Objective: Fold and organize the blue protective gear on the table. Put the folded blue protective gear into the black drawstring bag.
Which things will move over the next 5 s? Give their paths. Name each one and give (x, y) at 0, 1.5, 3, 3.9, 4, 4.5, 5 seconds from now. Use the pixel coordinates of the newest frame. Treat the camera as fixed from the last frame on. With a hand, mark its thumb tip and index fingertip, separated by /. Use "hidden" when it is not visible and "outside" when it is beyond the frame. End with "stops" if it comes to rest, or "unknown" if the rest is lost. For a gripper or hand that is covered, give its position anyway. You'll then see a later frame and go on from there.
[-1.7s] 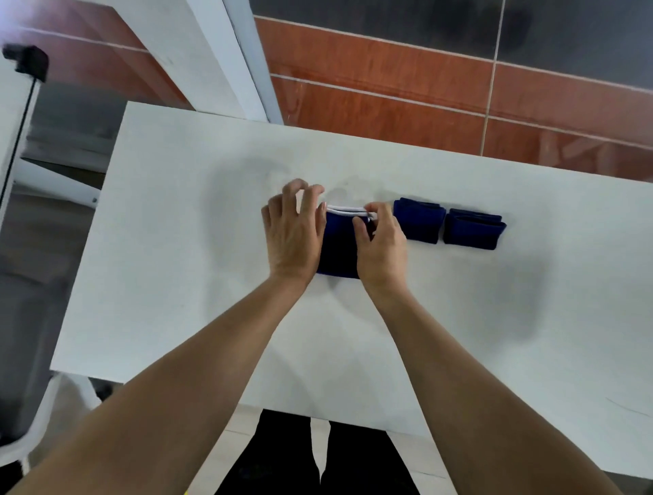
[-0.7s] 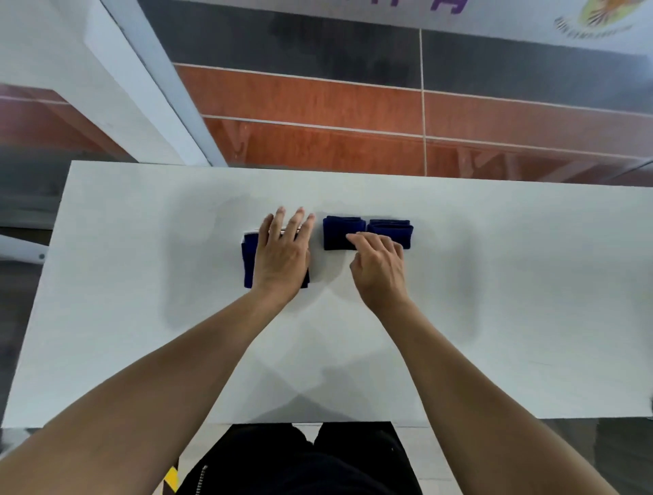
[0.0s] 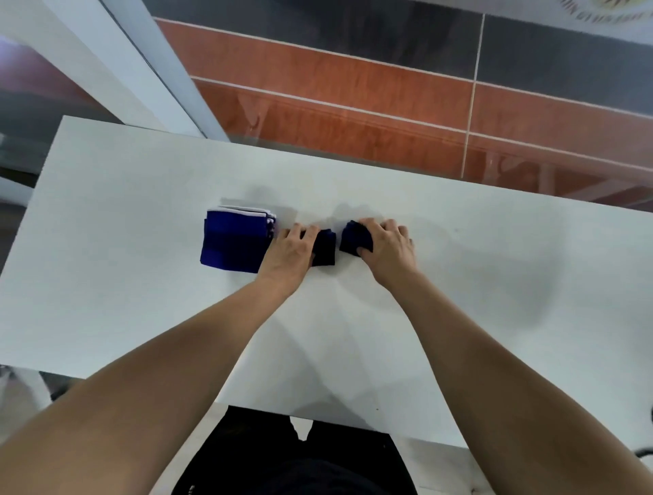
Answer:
small folded blue band: (319, 247) outside outside outside outside outside outside
small folded blue band: (359, 239) outside outside hidden hidden hidden outside
left hand: (308, 253)/(311, 230) outside outside outside outside outside outside/(503, 471)
right hand: (361, 246)/(364, 222) outside outside outside outside outside (539, 442)/(536, 405)

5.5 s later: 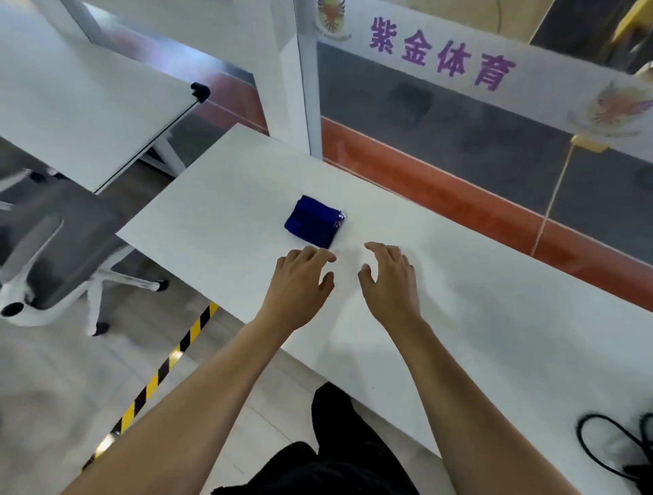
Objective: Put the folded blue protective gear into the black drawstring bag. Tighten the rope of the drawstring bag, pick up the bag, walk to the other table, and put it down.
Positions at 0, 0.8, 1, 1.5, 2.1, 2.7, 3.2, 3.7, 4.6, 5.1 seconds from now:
large folded blue sleeve with white trim: (314, 221) (314, 216) (313, 216) (394, 251) outside outside outside outside outside outside
black drawstring bag: (643, 482) (643, 482) (643, 482) (643, 482) (643, 482) (643, 482) (643, 482) outside outside outside
left hand: (326, 272)/(328, 258) (295, 224)/(300, 215) (296, 222)/(302, 216) (372, 256)/(375, 246) (605, 486)/(604, 470) outside outside outside outside outside
right hand: (365, 265)/(367, 244) (325, 225)/(340, 219) (329, 223)/(345, 223) (417, 266)/(436, 261) outside outside outside outside outside outside

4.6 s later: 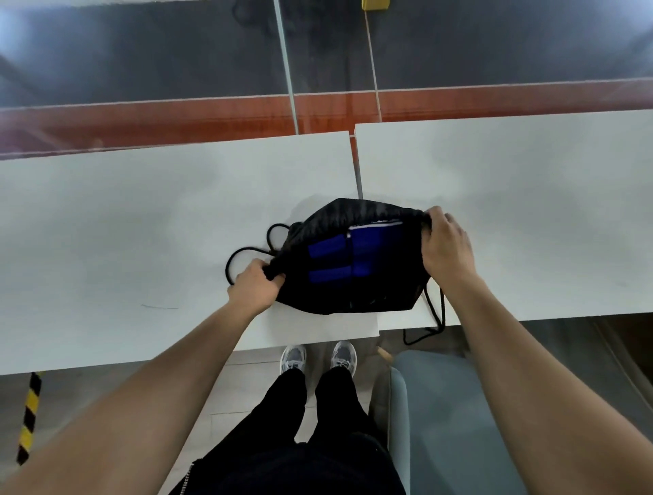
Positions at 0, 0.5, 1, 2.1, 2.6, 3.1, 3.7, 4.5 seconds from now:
black drawstring bag: (349, 257) (354, 262) (346, 266) (339, 249) (323, 238) (325, 231) (325, 235) outside
left hand: (285, 272)/(270, 272) (291, 296)/(276, 294) (235, 214)/(227, 241) (286, 190)/(279, 201) (212, 164)/(188, 190) (277, 215)/(268, 194) (262, 211)/(258, 212) outside
right hand: (429, 223)/(427, 222) (433, 210)/(434, 222) (436, 205)/(446, 215) (389, 193)/(393, 213) (434, 151)/(450, 183) (362, 194)/(370, 186) (415, 231)/(402, 228) unknown

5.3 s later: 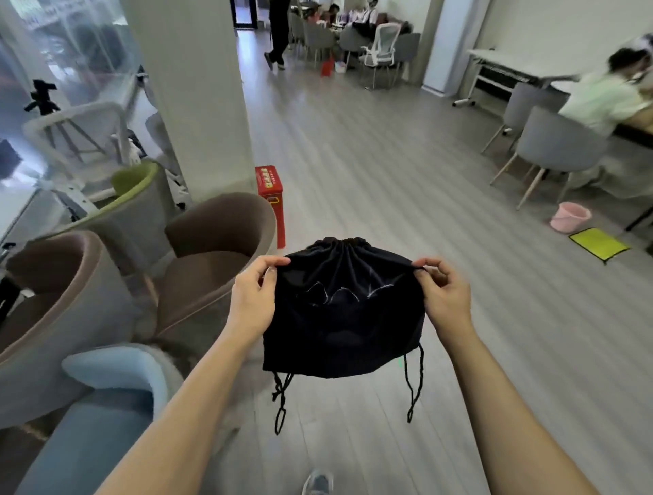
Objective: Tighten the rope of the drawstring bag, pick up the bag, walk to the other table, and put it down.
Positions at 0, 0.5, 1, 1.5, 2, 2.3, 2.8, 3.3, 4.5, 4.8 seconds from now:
black drawstring bag: (343, 308) (395, 171) (401, 102) (401, 70) (407, 52) (412, 51) (426, 39) (434, 36) (468, 22) (483, 12)
left hand: (272, 270)/(290, 263) (359, 148)/(370, 133) (374, 92)/(382, 79) (384, 60)/(389, 50) (392, 42)/(394, 38) (397, 41)/(402, 39) (415, 35)/(420, 29) (424, 31)/(429, 25) (460, 19)/(464, 14) (474, 10)/(478, 5)
right hand: (414, 272)/(411, 269) (442, 151)/(439, 146) (430, 93)/(428, 86) (424, 67)/(424, 59) (425, 50)/(424, 46) (429, 44)/(428, 41) (441, 37)/(440, 34) (449, 31)/(448, 29) (480, 17)/(479, 15) (495, 7)/(494, 5)

